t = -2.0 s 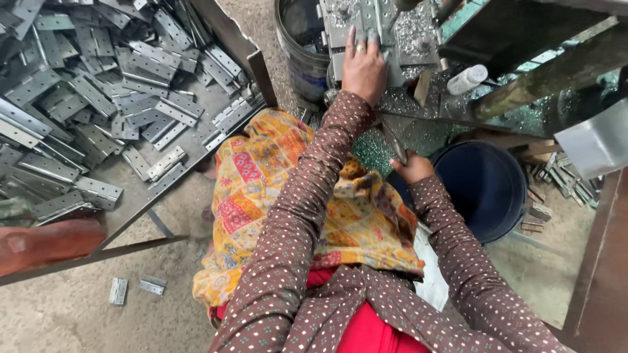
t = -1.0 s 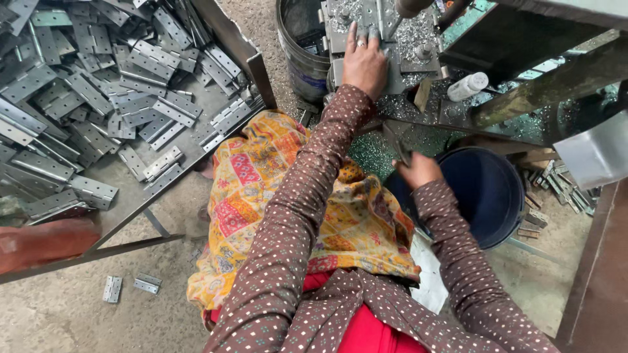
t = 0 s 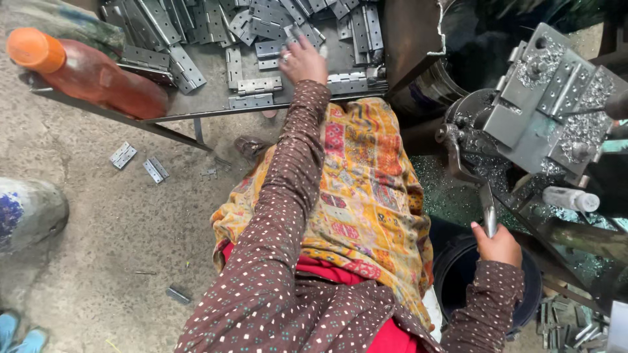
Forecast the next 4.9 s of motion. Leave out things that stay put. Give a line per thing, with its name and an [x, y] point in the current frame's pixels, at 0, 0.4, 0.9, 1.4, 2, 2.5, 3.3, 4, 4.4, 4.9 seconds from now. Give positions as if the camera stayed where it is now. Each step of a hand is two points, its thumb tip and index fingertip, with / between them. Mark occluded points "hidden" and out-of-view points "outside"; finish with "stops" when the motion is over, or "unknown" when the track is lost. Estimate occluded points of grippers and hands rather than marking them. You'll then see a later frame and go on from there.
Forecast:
metal drill press lever: [486, 198] [486, 196] [494, 203] [491, 204] [494, 206] [492, 214] [465, 209] [472, 214] [468, 213] [487, 212]
steel hinge: [566, 88] [566, 88] [566, 88] [566, 88] [566, 88] [566, 88] [570, 88] [574, 82] [578, 76] hidden
steel hinge: [304, 35] [308, 44] [379, 20] [432, 37] [516, 113] [524, 141] [539, 126] [544, 121] [554, 105] [555, 99]
left hand: [321, 50]/[300, 31] [307, 56]/[288, 44] [366, 24]/[356, 0] [416, 55]/[411, 37] [519, 116]/[513, 92] [527, 171]/[538, 147] [529, 164]/[533, 143] [530, 154]/[530, 142] [534, 137]/[532, 129] [538, 130]/[530, 125]
right hand: [473, 225]/[485, 236] [474, 222]/[484, 232] [483, 226]/[497, 232] [481, 226]/[494, 234] [481, 228]/[495, 236] [480, 229]/[497, 238] [453, 225]/[464, 228] [461, 229]/[474, 233] [458, 225]/[469, 231] [474, 229]/[488, 236]

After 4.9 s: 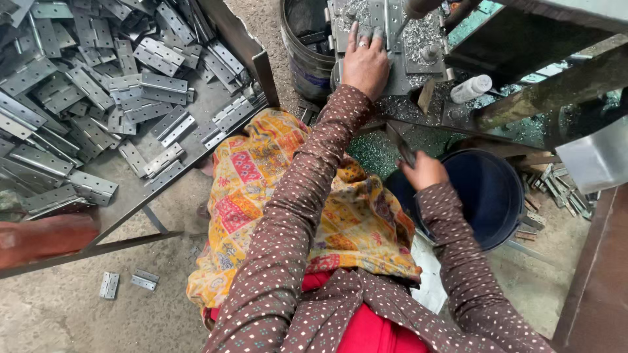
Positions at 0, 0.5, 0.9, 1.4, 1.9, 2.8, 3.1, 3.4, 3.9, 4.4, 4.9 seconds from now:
steel hinge: [386, 25] [385, 20] [388, 21] [399, 89] [346, 53] [387, 47] [389, 50] [388, 42] [387, 36] [385, 23] [382, 8]
left hand: [380, 58]/[375, 58] [382, 51]/[375, 49] [384, 48]/[379, 45] [394, 112]/[396, 98] [372, 76]/[375, 55] [384, 75]/[380, 57] [385, 78]/[381, 61] [385, 63]/[383, 50] [391, 71]/[381, 61] [379, 69]/[377, 62] [381, 62]/[380, 45]
right hand: [399, 163]/[415, 161] [399, 161]/[416, 161] [389, 167]/[400, 166] [396, 157]/[414, 157] [397, 158]/[414, 158] [391, 163]/[403, 164] [388, 166]/[400, 163] [396, 163]/[411, 163] [401, 165]/[417, 162] [391, 165]/[405, 160] [388, 163]/[400, 162]

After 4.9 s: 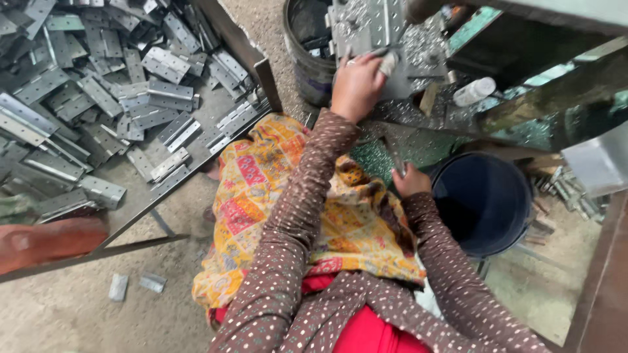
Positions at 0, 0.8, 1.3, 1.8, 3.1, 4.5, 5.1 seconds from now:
metal drill press lever: [394, 154] [395, 137] [401, 138] [395, 142] [396, 148] stops
steel hinge: [166, 65] hidden hidden [180, 74] [341, 64] [379, 52] [380, 45]
left hand: [381, 72]/[380, 56] [183, 59]/[154, 55] [168, 68]/[147, 64] [183, 86]/[177, 72] [348, 97]/[350, 77] [387, 80]/[376, 68] [377, 78]/[376, 71]
right hand: [390, 170]/[402, 169] [394, 161]/[408, 166] [398, 159]/[411, 166] [396, 166]/[409, 164] [395, 167]/[413, 168] [400, 169]/[414, 165] [400, 168]/[415, 166]

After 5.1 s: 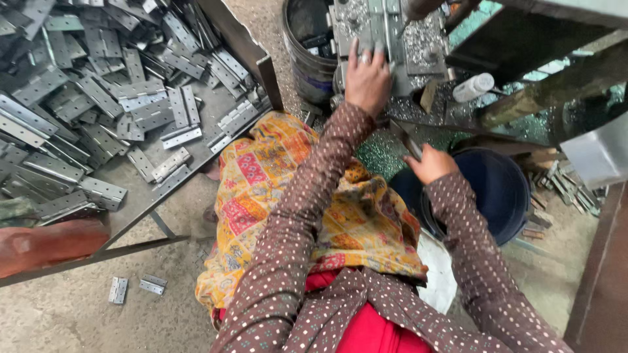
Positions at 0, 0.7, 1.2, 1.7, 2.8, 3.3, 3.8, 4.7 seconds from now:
metal drill press lever: [406, 140] [402, 139] [403, 142] [408, 137] [406, 138] [394, 148] stops
steel hinge: [387, 36] [383, 22] [388, 18] [413, 93] [397, 65] [389, 50] [388, 35] [385, 25]
left hand: [384, 71]/[382, 64] [385, 59]/[382, 56] [394, 53]/[382, 57] [402, 101]/[402, 89] [396, 89]/[384, 69] [389, 83]/[380, 60] [396, 61]/[381, 43] [387, 65]/[379, 53]
right hand: [407, 162]/[422, 159] [405, 162]/[421, 161] [402, 161]/[415, 161] [404, 152]/[422, 151] [401, 156]/[419, 154] [391, 166]/[401, 164] [396, 162]/[408, 160] [393, 166]/[405, 164]

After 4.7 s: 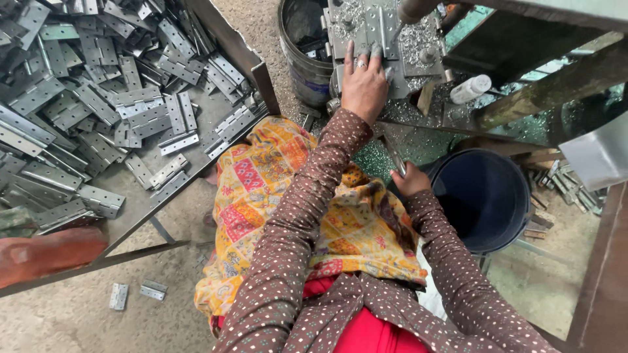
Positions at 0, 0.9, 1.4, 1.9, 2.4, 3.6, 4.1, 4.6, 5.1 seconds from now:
metal drill press lever: [394, 154] [397, 146] [391, 137] [393, 139] [398, 147] [404, 146] [398, 153] [397, 157] [403, 146]
steel hinge: [382, 32] [373, 23] [373, 23] [373, 23] [373, 23] [380, 26] [381, 22] stops
steel hinge: [180, 113] [180, 113] [187, 100] [174, 81] [252, 72] [386, 69] [386, 59] [386, 60] [382, 53]
left hand: [385, 72]/[376, 60] [282, 76]/[269, 63] [192, 118]/[183, 111] [157, 107]/[152, 99] [253, 97]/[250, 83] [387, 89]/[377, 77] [384, 89]/[377, 75] [399, 84]/[379, 77] [393, 73]/[377, 70]
right hand: [393, 171]/[405, 169] [398, 170]/[413, 172] [394, 165]/[408, 170] [395, 162]/[409, 161] [398, 166]/[415, 165] [402, 167]/[422, 163] [394, 170]/[408, 170] [392, 170]/[406, 169] [403, 172]/[419, 169]

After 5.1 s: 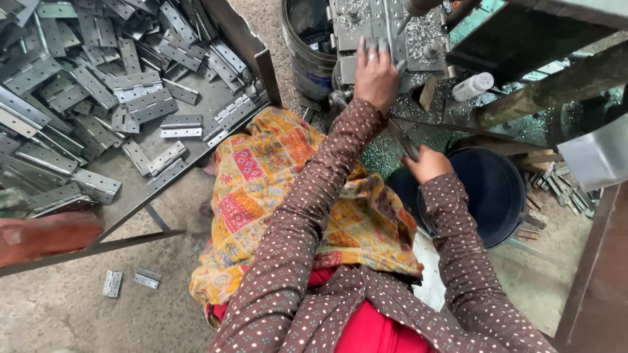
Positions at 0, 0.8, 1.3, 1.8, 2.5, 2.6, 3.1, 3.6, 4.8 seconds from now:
metal drill press lever: [404, 139] [406, 141] [404, 137] [396, 147] [395, 149] [395, 149] [406, 140] [401, 137] [399, 139]
steel hinge: [390, 42] [391, 46] [390, 29] [389, 24] [392, 11] [393, 13] [397, 70] [389, 70] [389, 46]
left hand: [400, 63]/[383, 60] [396, 97]/[386, 73] [384, 67]/[380, 51] [386, 59]/[382, 44] [389, 49]/[385, 36] [387, 50]/[383, 38] [389, 105]/[390, 88] [383, 72]/[378, 60] [385, 75]/[382, 57]
right hand: [403, 165]/[420, 163] [401, 156]/[421, 157] [401, 157]/[419, 157] [394, 161]/[408, 163] [394, 162]/[407, 161] [392, 161]/[406, 158] [400, 156]/[420, 157] [399, 156]/[416, 155] [395, 159]/[411, 159]

